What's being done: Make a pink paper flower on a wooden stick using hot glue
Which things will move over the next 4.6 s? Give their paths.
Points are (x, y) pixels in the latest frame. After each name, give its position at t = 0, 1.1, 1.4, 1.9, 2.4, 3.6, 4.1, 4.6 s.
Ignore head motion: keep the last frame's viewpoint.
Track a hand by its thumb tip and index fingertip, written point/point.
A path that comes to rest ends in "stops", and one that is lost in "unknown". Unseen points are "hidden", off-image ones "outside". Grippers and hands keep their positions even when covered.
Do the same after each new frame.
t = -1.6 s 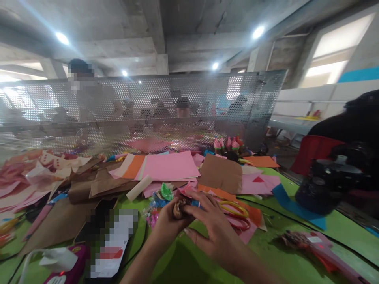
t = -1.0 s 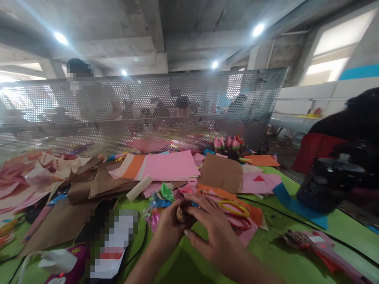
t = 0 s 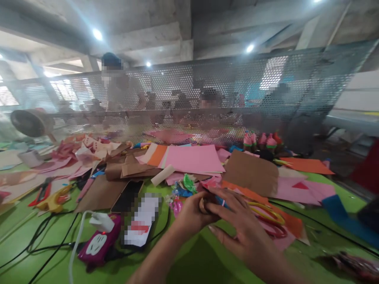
brown paper cone: (205, 205) (204, 205) (208, 208) (208, 207) (206, 205) (185, 184) (190, 189) (192, 191)
folded pink paper strip: hidden hidden hidden hidden hidden (207, 184) (207, 188) (206, 192)
left hand: (224, 217)/(216, 207) (223, 220)/(215, 211) (230, 224)/(218, 212) (232, 225)/(218, 213) (228, 221)/(215, 211) (196, 184)/(191, 184) (207, 192)/(198, 197) (212, 195)/(200, 197)
right hand: (216, 223)/(203, 205) (220, 224)/(209, 213) (217, 227)/(208, 213) (217, 226)/(205, 211) (220, 223)/(208, 207) (214, 190)/(210, 185) (208, 192)/(208, 190) (209, 198)/(209, 193)

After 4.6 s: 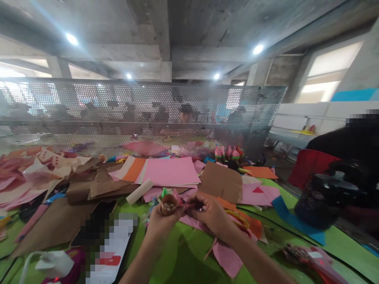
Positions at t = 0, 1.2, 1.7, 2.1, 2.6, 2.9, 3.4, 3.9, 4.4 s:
brown paper cone: (169, 205) (171, 210) (174, 210) (180, 214) (181, 216) (180, 216) hidden hidden hidden
folded pink paper strip: (182, 204) (182, 202) (187, 204) (190, 201) (187, 208) (187, 206) (182, 206) stops
left hand: (187, 207)/(177, 211) (186, 209)/(181, 210) (188, 212)/(185, 198) (193, 218)/(189, 210) (195, 221)/(189, 213) (196, 220)/(192, 208) (186, 204)/(189, 199) (182, 202)/(186, 199) (186, 207)/(188, 201)
right hand: (184, 210)/(184, 205) (185, 215)/(182, 204) (190, 212)/(188, 210) (188, 210)/(190, 207) (185, 216)/(186, 212) (186, 215)/(186, 208) (180, 219)/(180, 213) (182, 217)/(182, 216) (183, 221)/(181, 221)

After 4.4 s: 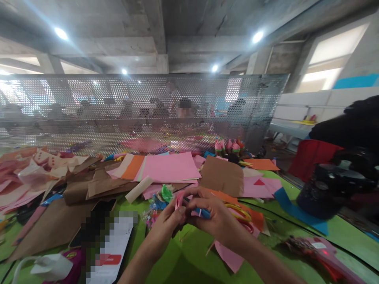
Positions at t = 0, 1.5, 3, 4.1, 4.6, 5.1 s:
folded pink paper strip: (180, 200) (185, 207) (180, 203) stops
left hand: (186, 204)/(188, 197) (190, 211)/(190, 210) (186, 207)/(187, 208) stops
right hand: (183, 218)/(181, 218) (184, 219)/(186, 227) (187, 219)/(184, 211) (184, 215)/(184, 220) (188, 214)/(186, 218) (186, 213)/(184, 216)

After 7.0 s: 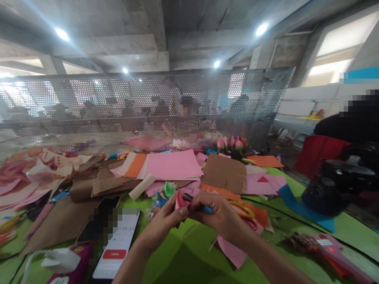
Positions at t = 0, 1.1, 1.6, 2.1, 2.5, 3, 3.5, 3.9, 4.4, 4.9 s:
folded pink paper strip: (180, 201) (183, 209) (183, 206) (185, 208) (185, 206) (182, 202) (180, 200) (181, 200) (184, 204) (184, 200)
left hand: (188, 208)/(191, 201) (194, 217)/(194, 206) (192, 214)/(193, 206) (187, 213)/(192, 201) (187, 211)/(192, 201) (187, 206)/(188, 204) (185, 203)/(187, 200) (186, 203)/(187, 204) (191, 209)/(191, 206) (185, 201)/(188, 197)

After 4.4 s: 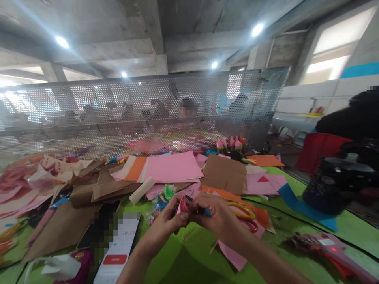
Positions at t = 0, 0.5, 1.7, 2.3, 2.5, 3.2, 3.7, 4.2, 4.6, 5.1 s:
folded pink paper strip: (182, 207) (183, 203) (178, 196) (181, 200) (182, 201) (182, 204) (180, 204) (182, 206) (183, 208) (182, 201)
left hand: (190, 212)/(190, 208) (184, 203)/(188, 199) (180, 197)/(181, 191) (183, 205)/(187, 202) (182, 206)/(185, 203) (183, 208)/(186, 197) (184, 208)/(186, 199) (188, 210)/(186, 203) (191, 207)/(189, 206) (186, 203)/(188, 202)
right hand: (184, 216)/(189, 219) (187, 214)/(188, 216) (182, 211)/(186, 211) (181, 215)/(186, 214) (183, 214)/(185, 215) (184, 215)/(186, 217) (185, 211)/(183, 215) (190, 203)/(181, 192) (184, 202)/(183, 203) (186, 197)/(181, 192)

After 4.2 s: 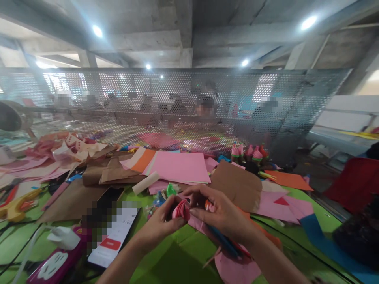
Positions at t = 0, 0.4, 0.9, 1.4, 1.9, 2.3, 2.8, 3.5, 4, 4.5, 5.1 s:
folded pink paper strip: (181, 211) (182, 213) (183, 206) (178, 199) (179, 200) (179, 201) (183, 206) (185, 210) (186, 212) (184, 207) (178, 201)
left hand: (187, 217)/(186, 209) (191, 215)/(189, 212) (186, 209)/(188, 208) (181, 203)/(184, 199) (182, 205)/(183, 200) (182, 206)/(184, 201) (185, 210)/(183, 205) (185, 217)/(183, 205) (186, 218)/(184, 207) (186, 211)/(182, 208) (179, 204)/(178, 198)
right hand: (191, 211)/(182, 197) (185, 208)/(183, 208) (188, 202)/(183, 196) (184, 209)/(178, 210) (184, 207)/(180, 206) (188, 208)/(179, 200) (187, 206)/(184, 197) (190, 209)/(181, 201) (190, 210)/(185, 208) (185, 206)/(184, 206) (188, 207)/(182, 201)

